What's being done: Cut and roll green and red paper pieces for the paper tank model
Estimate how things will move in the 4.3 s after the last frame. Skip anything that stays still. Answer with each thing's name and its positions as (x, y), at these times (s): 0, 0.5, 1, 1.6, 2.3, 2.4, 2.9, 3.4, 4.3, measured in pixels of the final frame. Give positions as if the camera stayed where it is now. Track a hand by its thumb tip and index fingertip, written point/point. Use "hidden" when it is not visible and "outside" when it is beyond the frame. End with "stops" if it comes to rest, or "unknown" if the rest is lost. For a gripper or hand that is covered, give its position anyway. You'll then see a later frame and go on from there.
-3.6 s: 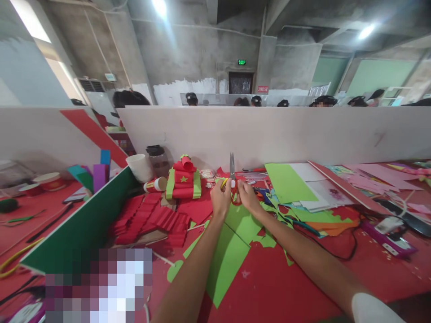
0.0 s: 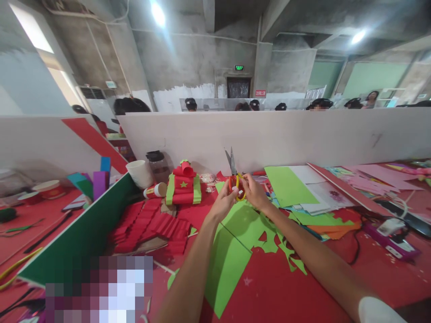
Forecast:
scissors with red and yellow handles: (234, 176) (234, 178) (234, 180) (241, 187) (243, 188) (243, 189) (249, 189) (255, 188) (293, 209)
light green paper sheet: (226, 267) (226, 267) (226, 267) (226, 267) (226, 267) (226, 267) (226, 267) (226, 267) (234, 229)
left hand: (241, 190)/(239, 179) (236, 185)/(238, 181) (236, 183)/(236, 193) (241, 195)/(243, 198) (252, 213)/(244, 210) (250, 211)/(240, 208) (251, 209)/(240, 201) (239, 201)/(234, 191) (225, 205)/(223, 206)
right hand: (242, 181)/(240, 181) (239, 183)/(236, 185) (238, 188)/(236, 187) (243, 193)/(242, 195) (249, 196)/(244, 194) (250, 196)/(245, 195) (249, 193)/(246, 195) (253, 190)/(252, 191) (261, 203)/(254, 192)

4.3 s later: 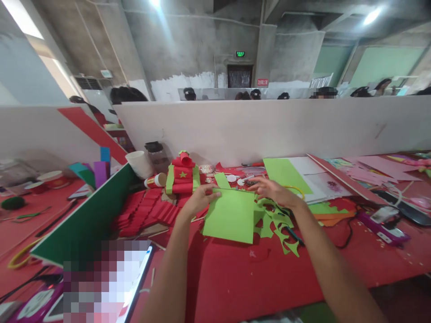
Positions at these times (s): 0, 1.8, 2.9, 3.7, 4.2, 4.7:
light green paper sheet: (230, 214) (244, 183) (238, 204) (236, 194) stops
left hand: (223, 194)/(221, 194) (238, 193)/(236, 175) (232, 205)/(240, 201) (227, 200)/(230, 196) (223, 199)/(225, 195) (222, 200)/(222, 195)
right hand: (258, 191)/(251, 182) (240, 188)/(237, 182) (239, 217)/(235, 209) (253, 192)/(246, 185) (250, 191)/(245, 185) (253, 186)/(247, 183)

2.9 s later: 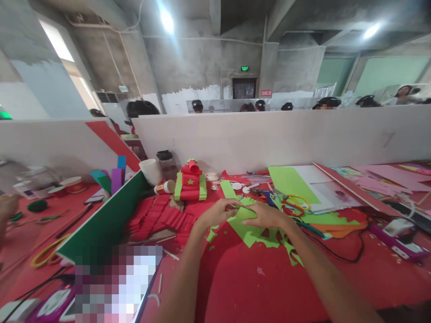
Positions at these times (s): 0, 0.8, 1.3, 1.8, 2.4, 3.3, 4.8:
light green paper sheet: (244, 211) (242, 201) (242, 199) (240, 200) (242, 197) (242, 193) (245, 200)
left hand: (238, 212)/(246, 208) (233, 207)/(236, 204) (229, 206)/(231, 203) (228, 207)/(228, 202) (228, 203)/(228, 200) (224, 195)/(224, 188) (230, 208)/(230, 205)
right hand: (245, 225)/(241, 216) (258, 200)/(251, 192) (255, 198)/(251, 192) (259, 193)/(252, 190) (261, 195)/(253, 192) (259, 202)/(259, 195) (261, 199)/(258, 199)

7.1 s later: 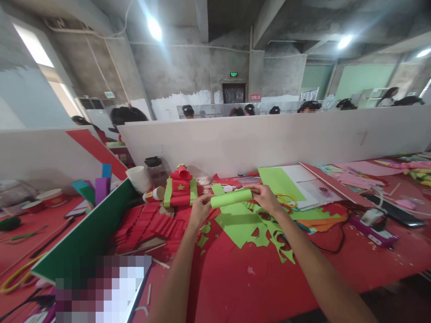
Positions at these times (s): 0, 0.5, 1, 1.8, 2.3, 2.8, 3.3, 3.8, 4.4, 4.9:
light green paper sheet: (231, 198) (237, 194) (240, 194) (242, 193) (241, 194) (237, 198) (235, 200) (231, 195) (231, 193) (231, 198)
left hand: (217, 201)/(217, 198) (219, 197)/(220, 196) (219, 196)/(222, 197) (223, 196)/(224, 197) (221, 199)/(221, 200) (217, 199)/(218, 198) (216, 202)/(216, 201) (216, 197)/(213, 197) (217, 195)/(211, 189) (216, 198)/(212, 196)
right hand: (247, 196)/(242, 187) (251, 195)/(247, 188) (252, 194)/(250, 189) (253, 193)/(251, 189) (253, 193)/(250, 189) (252, 195)/(250, 192) (253, 195)/(248, 194) (249, 193)/(244, 190) stops

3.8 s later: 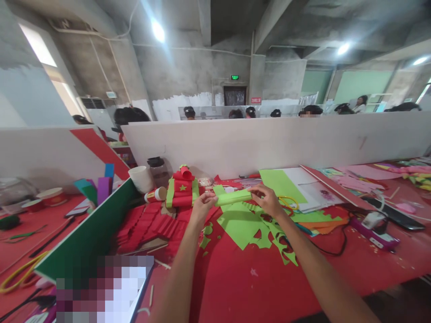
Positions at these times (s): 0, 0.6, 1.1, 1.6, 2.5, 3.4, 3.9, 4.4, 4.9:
right hand: (251, 195)/(247, 191) (250, 194)/(249, 189) (249, 196)/(248, 192) (246, 198)/(245, 191) (247, 199)/(246, 195) (246, 203)/(248, 200) (244, 202)/(243, 198) (242, 200)/(242, 193) (245, 195)/(247, 188)

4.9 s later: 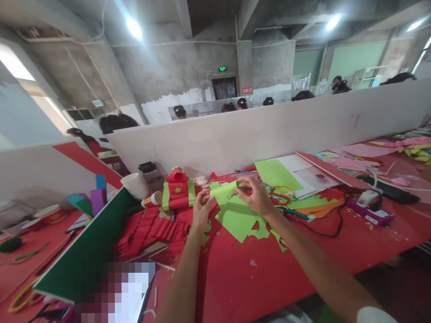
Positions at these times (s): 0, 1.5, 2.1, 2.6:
left hand: (215, 198)/(210, 191) (208, 191)/(208, 193) (213, 195)/(215, 191) (195, 188)/(196, 190)
right hand: (237, 190)/(238, 183) (240, 186)/(245, 183) (239, 195)/(238, 187) (234, 203)/(233, 201)

